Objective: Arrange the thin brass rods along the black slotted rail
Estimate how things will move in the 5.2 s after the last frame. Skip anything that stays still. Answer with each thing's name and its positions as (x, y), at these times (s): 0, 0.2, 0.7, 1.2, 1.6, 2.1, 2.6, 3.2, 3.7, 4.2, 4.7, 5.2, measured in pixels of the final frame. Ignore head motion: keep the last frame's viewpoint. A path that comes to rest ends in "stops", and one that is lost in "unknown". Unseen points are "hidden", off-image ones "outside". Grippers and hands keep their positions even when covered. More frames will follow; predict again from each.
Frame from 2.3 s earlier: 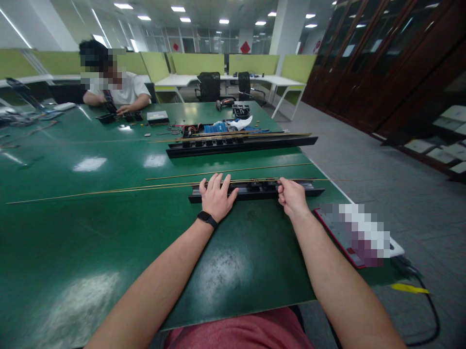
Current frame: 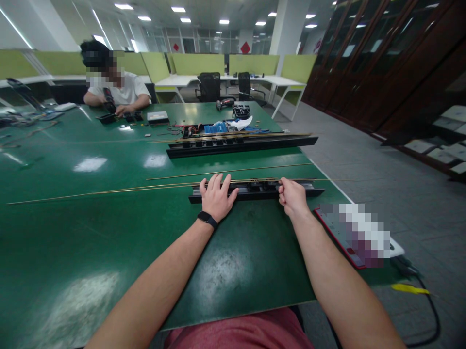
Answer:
thin brass rod: (223, 182) (224, 182) (225, 182) (225, 182) (226, 182) (227, 182) (229, 182) (231, 182) stops

